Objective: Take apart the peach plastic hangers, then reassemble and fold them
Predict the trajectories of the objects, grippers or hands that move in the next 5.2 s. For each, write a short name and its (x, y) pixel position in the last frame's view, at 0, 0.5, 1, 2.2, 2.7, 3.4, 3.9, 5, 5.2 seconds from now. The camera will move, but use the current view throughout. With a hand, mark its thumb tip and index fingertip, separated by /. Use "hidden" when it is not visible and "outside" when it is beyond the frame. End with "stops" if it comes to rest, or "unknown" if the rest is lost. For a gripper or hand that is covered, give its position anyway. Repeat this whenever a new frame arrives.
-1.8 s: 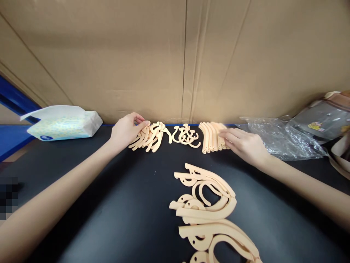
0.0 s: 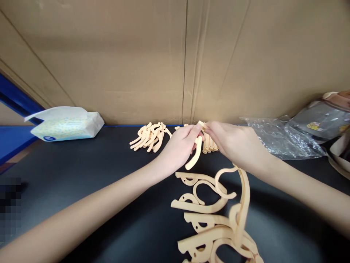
peach folding hanger: (236, 179) (275, 143) (200, 122) (186, 121) (178, 131) (187, 133) (204, 110) (248, 141) (250, 139)
peach hanger hook: hidden hidden hidden hidden hidden hidden (190, 117) (181, 127) (184, 132)
peach hanger arm: hidden hidden hidden (234, 123) (227, 134) hidden hidden hidden hidden
small peach hanger extension: (195, 155) (151, 122) hidden hidden hidden hidden hidden hidden hidden
left hand: (201, 124)/(201, 142) (160, 116)/(157, 125) (185, 121)/(184, 139) (187, 132)/(192, 131) (194, 125)/(191, 131) (191, 126)/(191, 127) (192, 119)/(193, 122) (184, 125)/(181, 137) (185, 128)/(180, 138)
right hand: (209, 132)/(211, 136) (227, 112)/(219, 116) (233, 113)/(240, 112) (227, 118)/(222, 119) (220, 126)/(219, 123) (195, 132)/(197, 133) (213, 120)/(212, 122) (222, 112)/(220, 125) (227, 109)/(225, 118)

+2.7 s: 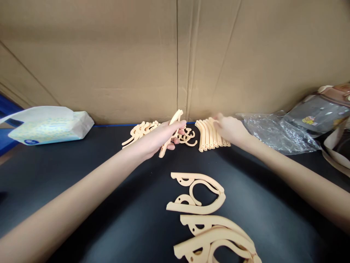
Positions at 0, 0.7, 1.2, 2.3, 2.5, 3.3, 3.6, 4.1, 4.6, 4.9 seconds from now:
peach folding hanger: (172, 130) (180, 132) (198, 107) (245, 139) (247, 137) (192, 127) (213, 148) (202, 137) (239, 117) (226, 127)
peach hanger hook: hidden hidden (183, 115) (175, 125) (179, 131) hidden hidden hidden hidden hidden
small peach hanger extension: hidden hidden hidden hidden hidden hidden hidden (192, 146) (156, 124) (154, 130)
left hand: (189, 123)/(185, 130) (185, 124)/(185, 125) (186, 117)/(188, 120) (179, 123)/(176, 136) (180, 126)/(175, 137) (184, 130)/(188, 136) (198, 140)/(205, 150) (192, 129)/(198, 144) (162, 123)/(160, 123) (160, 126)/(158, 126)
right hand: (216, 123)/(215, 121) (189, 131)/(192, 132) (208, 117)/(207, 120) (218, 108)/(216, 122) (222, 105)/(220, 115) (211, 127)/(217, 128) (207, 135)/(205, 140) (213, 135)/(206, 139) (231, 112)/(230, 113) (232, 130)/(229, 130)

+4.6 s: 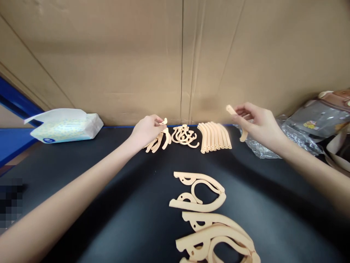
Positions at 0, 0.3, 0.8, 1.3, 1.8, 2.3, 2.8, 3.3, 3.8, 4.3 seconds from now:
peach folding hanger: (239, 121) (227, 130) (226, 135) hidden hidden hidden hidden hidden hidden hidden
peach folding hanger: (203, 193) (203, 193) (203, 193) (204, 192) (209, 159) (223, 157) (234, 141) (203, 122) (188, 121) (186, 130)
small peach hanger extension: hidden hidden hidden hidden hidden (181, 150) (147, 125) hidden hidden hidden
left hand: (166, 125)/(164, 125) (164, 128)/(162, 128) (190, 173)/(190, 164) (189, 177)/(184, 176) (189, 130)/(190, 140) (184, 123)/(180, 136) (153, 117)/(150, 121) (190, 128)/(193, 132) (186, 134)/(189, 130) (189, 148)/(200, 139)
right hand: (231, 116)/(231, 116) (233, 133)/(230, 132) (230, 139)/(223, 140) (214, 155)/(211, 153) (202, 136)/(201, 135) (197, 130)/(204, 146) (216, 112)/(211, 116) (231, 101)/(233, 99) (208, 122)/(210, 113) (206, 131)/(200, 130)

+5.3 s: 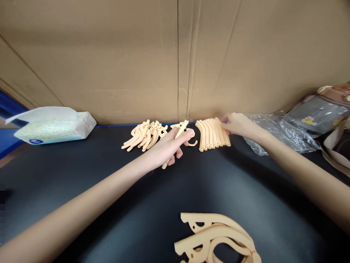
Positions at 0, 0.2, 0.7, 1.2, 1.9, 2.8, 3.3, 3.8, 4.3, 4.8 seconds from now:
peach folding hanger: (177, 139) (183, 137) (192, 131) (193, 132) (194, 133) (194, 134) (200, 128) (231, 128) (248, 143) (209, 128)
peach hanger hook: hidden hidden hidden hidden hidden hidden hidden (184, 121) (192, 135) (184, 134)
left hand: (192, 131)/(187, 141) (197, 137)/(193, 137) (203, 130)/(203, 130) (204, 132)/(204, 130) (206, 134)/(205, 132) (205, 135)/(205, 133) (201, 110)/(198, 123) (185, 116)/(180, 134) (191, 129)/(186, 140) (186, 118)/(184, 128)
right hand: (224, 126)/(222, 128) (224, 127)/(221, 125) (221, 127)/(221, 127) (221, 127)/(221, 126) (220, 128)/(220, 126) (219, 128)/(220, 127) (200, 116)/(199, 125) (211, 112)/(205, 112) (213, 114)/(216, 124) (231, 96)/(236, 95)

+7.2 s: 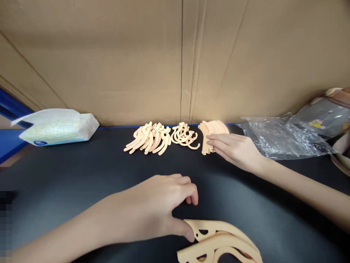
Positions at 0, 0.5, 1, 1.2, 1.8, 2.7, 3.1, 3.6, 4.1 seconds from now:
peach folding hanger: (214, 227) (214, 227) (222, 206) (220, 195) (220, 170) (254, 146) (224, 142) (191, 116) (189, 128)
peach folding hanger: (220, 248) (220, 248) (217, 243) (213, 236) (214, 219) (209, 227) stops
small peach hanger extension: hidden hidden hidden hidden (187, 161) (158, 122) hidden hidden hidden
left hand: (194, 240)/(194, 212) (201, 236)/(195, 224) (191, 181)/(187, 187) (193, 163)/(191, 165) (196, 141)/(198, 152) (164, 116)/(163, 125) (170, 113)/(172, 126) (189, 126)/(192, 125) (201, 144)/(202, 135)
right hand: (215, 145)/(210, 145) (217, 145)/(208, 145) (206, 192)/(205, 193) (205, 174)/(204, 175) (209, 145)/(206, 145) (208, 119)/(209, 127) (226, 109)/(227, 111) (219, 117)/(224, 108) (207, 127)/(204, 123)

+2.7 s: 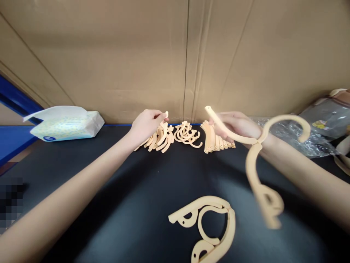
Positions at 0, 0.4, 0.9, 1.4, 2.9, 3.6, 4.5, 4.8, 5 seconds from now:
peach folding hanger: (257, 144) (226, 140) (195, 114) (192, 126) (179, 144) (208, 120) (249, 138) (234, 143) (216, 119)
peach hanger hook: hidden hidden hidden hidden hidden (184, 116) (190, 126) (185, 131) hidden
peach hanger arm: hidden hidden hidden (207, 124) (227, 133) hidden hidden hidden hidden
left hand: (168, 114)/(167, 123) (175, 111)/(176, 124) (193, 123)/(196, 123) (204, 142)/(205, 133) (188, 111)/(187, 140) (184, 111)/(175, 128) (191, 124)/(187, 135) (192, 127)/(186, 128) (195, 119)/(194, 133)
right hand: (211, 117)/(212, 125) (230, 108)/(230, 110) (222, 116)/(227, 107) (210, 126)/(207, 122) (215, 125)/(214, 121) (207, 122)/(207, 131) (222, 110)/(220, 120) (225, 109)/(225, 111) (231, 107)/(239, 105)

